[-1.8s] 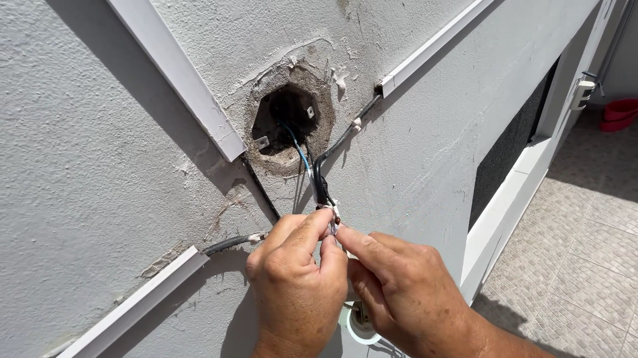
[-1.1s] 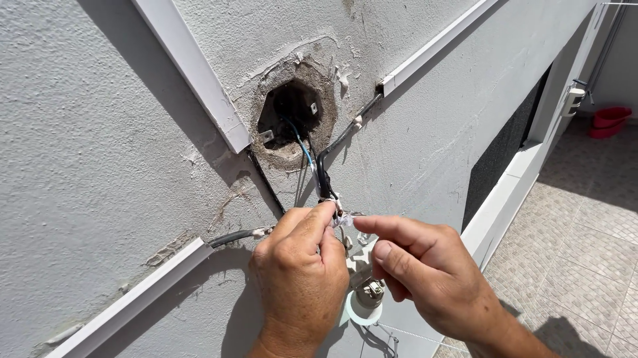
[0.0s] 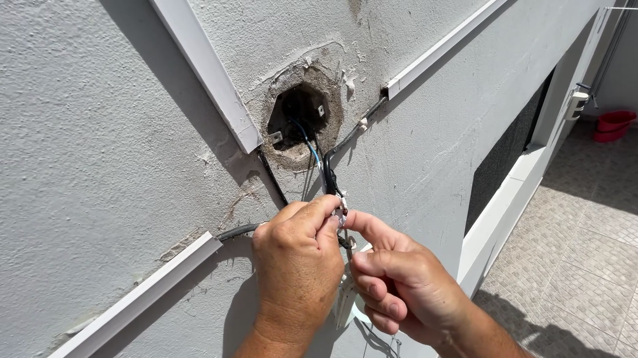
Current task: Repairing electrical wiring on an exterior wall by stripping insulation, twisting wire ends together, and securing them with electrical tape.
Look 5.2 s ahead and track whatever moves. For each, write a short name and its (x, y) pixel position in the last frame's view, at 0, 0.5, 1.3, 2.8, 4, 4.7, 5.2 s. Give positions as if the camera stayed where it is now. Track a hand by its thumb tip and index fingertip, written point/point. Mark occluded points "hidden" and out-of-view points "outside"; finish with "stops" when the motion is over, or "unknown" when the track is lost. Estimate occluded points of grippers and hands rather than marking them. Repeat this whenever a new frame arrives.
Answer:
bundle of spliced electrical wires: (338, 198) (338, 198) (340, 199) (340, 203) (335, 212) stops
left hand: (330, 217)/(338, 209) (329, 218)/(341, 210) (333, 216)/(337, 219) (316, 239)/(339, 228) (302, 246)/(324, 229) (306, 236)/(324, 250) (325, 246)/(327, 252)
right hand: (351, 259)/(334, 227) (357, 260)/(339, 230) (360, 249)/(341, 226) (330, 181)/(357, 193) stops

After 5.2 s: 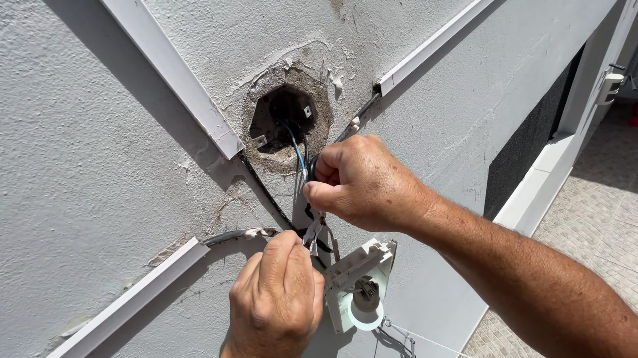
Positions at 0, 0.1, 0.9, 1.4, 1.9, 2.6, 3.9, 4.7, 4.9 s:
bundle of spliced electrical wires: (315, 213) (315, 214) (319, 206) (325, 204) (324, 204) (324, 206) stops
strip of whitish electrical tape: (313, 233) (313, 236) (331, 233) (342, 228) (339, 223) (343, 234) (336, 234) (331, 231) (329, 227)
left hand: (299, 253)/(305, 258) (303, 267)/(305, 275) (367, 273)/(372, 260) (334, 233)/(324, 230) (329, 234)/(329, 226) (318, 226)/(330, 242) (307, 234)/(323, 245) (310, 221)/(321, 228) (312, 222)/(320, 232)
right hand: (314, 189)/(338, 193) (311, 189)/(337, 193) (337, 244)/(356, 251) (348, 238)/(347, 246) (345, 224)/(346, 231) (347, 234)/(340, 236) (344, 235)/(333, 236) (335, 237)/(334, 241) (335, 231)/(336, 241)

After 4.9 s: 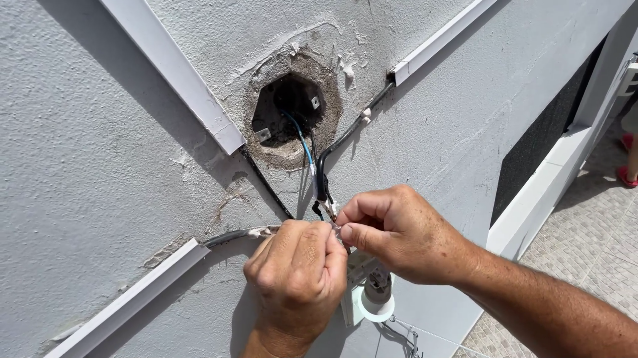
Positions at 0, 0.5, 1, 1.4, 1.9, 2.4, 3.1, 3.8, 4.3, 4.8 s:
left hand: (319, 225)/(327, 236) (317, 225)/(321, 262) (311, 233)/(321, 255) (317, 224)/(329, 231) (328, 240)/(331, 223) (327, 240)/(328, 233) (318, 234)/(326, 238) (316, 231)/(310, 260) (305, 237)/(310, 257) (306, 228)/(317, 244)
right hand: (343, 233)/(344, 243) (339, 237)/(340, 240) (346, 238)/(338, 242) (349, 236)/(337, 236) (349, 231)/(344, 239) (354, 224)/(347, 230) (340, 239)/(343, 242) (332, 240)/(331, 238) stops

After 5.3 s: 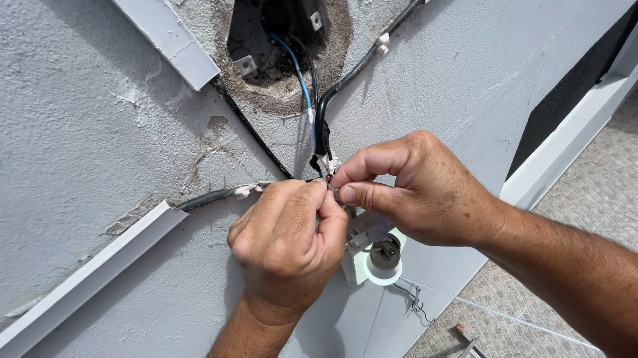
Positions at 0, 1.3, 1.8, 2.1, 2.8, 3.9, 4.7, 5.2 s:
strip of whitish electrical tape: (337, 195) (337, 187) (338, 181) (339, 178) (343, 178) (344, 177) (348, 171) (350, 177)
left hand: (316, 181)/(324, 190) (310, 198)/(322, 206) (306, 193)/(323, 196) (304, 195)/(321, 192) (320, 200)/(319, 182) (304, 188)/(315, 208) (295, 191)/(302, 180) (283, 229)/(284, 220)
right hand: (337, 195)/(331, 194) (342, 189)/(339, 194) (347, 174)/(353, 185) (352, 172)/(357, 183) (355, 173)/(359, 177) (361, 164)/(365, 173) (361, 164)/(365, 170) (356, 174)/(354, 185)

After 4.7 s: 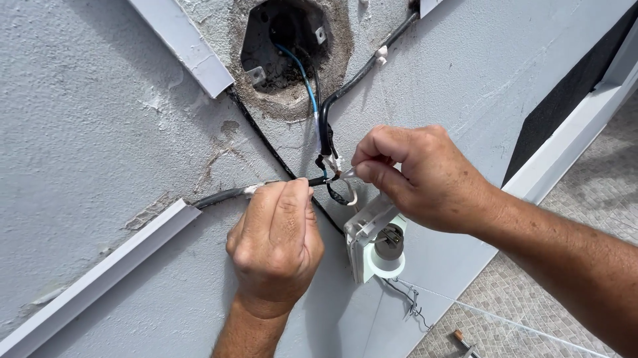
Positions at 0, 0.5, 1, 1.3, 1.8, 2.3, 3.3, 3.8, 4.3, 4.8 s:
strip of whitish electrical tape: (348, 174) (349, 180) (351, 193) (354, 209) (351, 185) (350, 183) (346, 173) (347, 167) (349, 164) (355, 160)
white lamp socket fixture: (379, 239) (379, 239) (379, 239) (379, 239) (379, 239) (379, 239) (379, 239) (383, 242) (383, 245) (383, 253)
left hand: (299, 191)/(305, 181) (287, 227)/(288, 219) (270, 254)/(280, 257) (276, 257)/(281, 261) (326, 207)/(313, 184) (336, 187)/(331, 182) (325, 186)/(319, 175) (337, 190)/(331, 180) (342, 188)/(338, 187) (344, 190)/(339, 193)
right hand: (360, 167)/(364, 173) (355, 176)/(353, 187) (359, 194)/(359, 202) (360, 199)/(352, 210) (349, 194)/(357, 200) (354, 187)/(361, 195) (351, 161)/(359, 167) (353, 152)/(360, 156) (353, 151)/(360, 155) (371, 140)/(365, 145)

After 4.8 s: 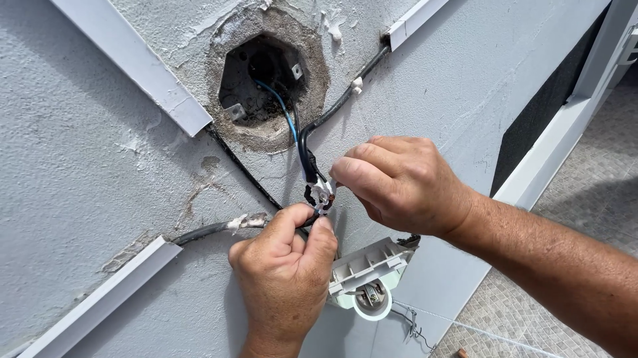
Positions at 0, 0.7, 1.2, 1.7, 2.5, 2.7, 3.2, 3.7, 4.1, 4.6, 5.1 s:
bundle of spliced electrical wires: (320, 192) (317, 189) (319, 194) (315, 193) (317, 191) (315, 194) (298, 201) (308, 197) stops
strip of whitish electrical tape: (332, 188) (355, 201) (420, 166) (401, 180) (370, 203) (365, 215) (396, 179) (358, 170) (348, 175) (338, 167) (345, 167)
white lamp socket fixture: (370, 279) (367, 276) (372, 268) (369, 274) (362, 273) stops
left hand: (324, 218)/(319, 221) (320, 216)/(315, 215) (324, 220)/(311, 213) (310, 214)/(310, 206) (308, 216)/(302, 205) (303, 220)/(297, 209) (290, 223)/(286, 218) (295, 220)/(293, 213) (298, 217)/(296, 211) stops
right hand: (346, 168)/(341, 173) (370, 204)/(380, 211) (427, 176)/(418, 180) (392, 175)/(367, 189) (332, 218)/(336, 218) (326, 229)/(330, 224) (357, 189)/(353, 181) (324, 195)/(333, 199) (321, 193)/(340, 203) (313, 188)/(332, 196) (322, 183)/(344, 194)

